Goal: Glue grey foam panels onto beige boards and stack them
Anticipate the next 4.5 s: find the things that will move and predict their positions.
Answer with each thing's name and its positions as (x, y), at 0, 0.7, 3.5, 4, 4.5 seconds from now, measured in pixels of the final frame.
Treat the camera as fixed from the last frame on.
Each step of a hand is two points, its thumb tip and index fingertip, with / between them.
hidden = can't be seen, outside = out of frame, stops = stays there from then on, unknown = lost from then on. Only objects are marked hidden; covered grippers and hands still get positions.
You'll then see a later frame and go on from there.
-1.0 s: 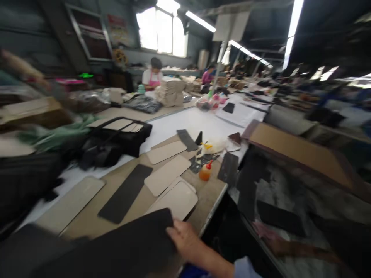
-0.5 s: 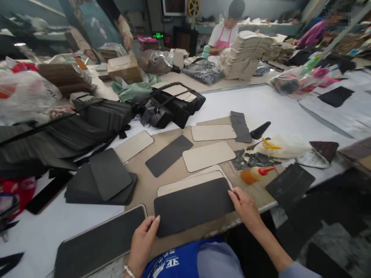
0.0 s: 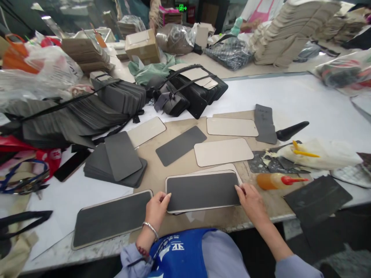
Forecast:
right hand: (237, 186)/(239, 192) (236, 186)/(239, 191) (215, 175)/(215, 167) (215, 170)/(218, 166) (221, 177)/(227, 164)

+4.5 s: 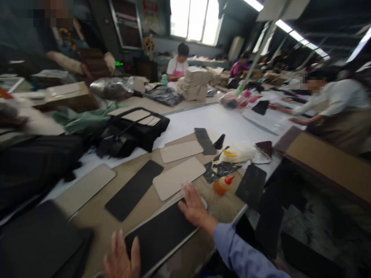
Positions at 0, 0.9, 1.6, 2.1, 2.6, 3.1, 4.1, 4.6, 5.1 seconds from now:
grey foam panel: (162, 234) (156, 247) (248, 230) outside hidden hidden hidden hidden hidden
beige board: (162, 234) (165, 236) (215, 216) outside hidden hidden hidden hidden hidden
left hand: (136, 243)/(126, 228) (120, 261)/(124, 264) unknown
right hand: (181, 205)/(183, 188) (196, 215)/(201, 219) (204, 227)/(207, 234) unknown

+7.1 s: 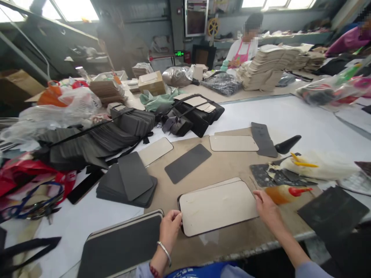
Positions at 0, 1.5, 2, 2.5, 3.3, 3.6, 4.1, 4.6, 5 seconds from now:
grey foam panel: (188, 163) (188, 159) (188, 180) (206, 230) (216, 208) (216, 208) (220, 206) (217, 206) (217, 206)
right hand: (258, 199)/(255, 195) (199, 158)/(200, 150) (217, 193)/(220, 196) (254, 233)/(255, 237) (252, 202)/(256, 207) (252, 202)/(256, 207) stops

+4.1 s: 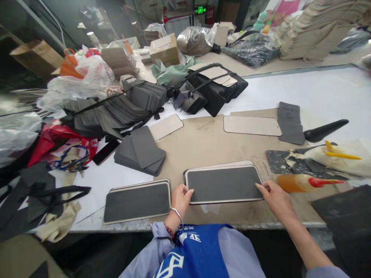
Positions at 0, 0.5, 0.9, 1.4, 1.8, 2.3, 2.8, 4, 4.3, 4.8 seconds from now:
beige board: (224, 184) (224, 184) (224, 184) (224, 184) (224, 184) (224, 184) (224, 182) (231, 185) (209, 187) (210, 185)
grey foam panel: (224, 185) (222, 182) (220, 182) (215, 185) (211, 187) (205, 198) (218, 189) (219, 180) (200, 183) (219, 178)
left hand: (192, 190)/(188, 195) (192, 190)/(188, 195) (192, 190)/(187, 195) (208, 187)/(206, 174) (213, 188)/(212, 173) (212, 189)/(211, 174) (187, 180)/(182, 170) (202, 192)/(197, 193) (178, 199)/(175, 199) (177, 193)/(180, 198)
right hand: (258, 184)/(262, 190) (257, 184)/(262, 190) (257, 184)/(262, 190) (257, 185)/(260, 189) (249, 178)/(258, 170) (234, 176)/(240, 161) (261, 174)/(259, 170) (211, 203)/(207, 192) (253, 186)/(246, 180) (237, 177)/(244, 175)

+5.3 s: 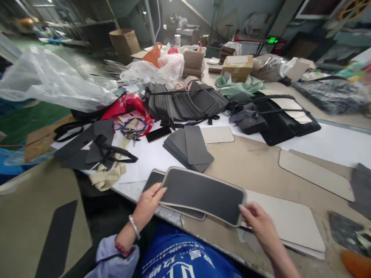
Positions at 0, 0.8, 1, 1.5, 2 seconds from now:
grey foam panel: (202, 195) (186, 197) stops
beige board: (217, 135) (215, 135) (215, 136) (229, 137) (331, 137)
left hand: (168, 189)/(171, 186) (197, 165)/(198, 158) (197, 164)/(198, 159) (197, 162)/(196, 160) (217, 165)/(218, 165)

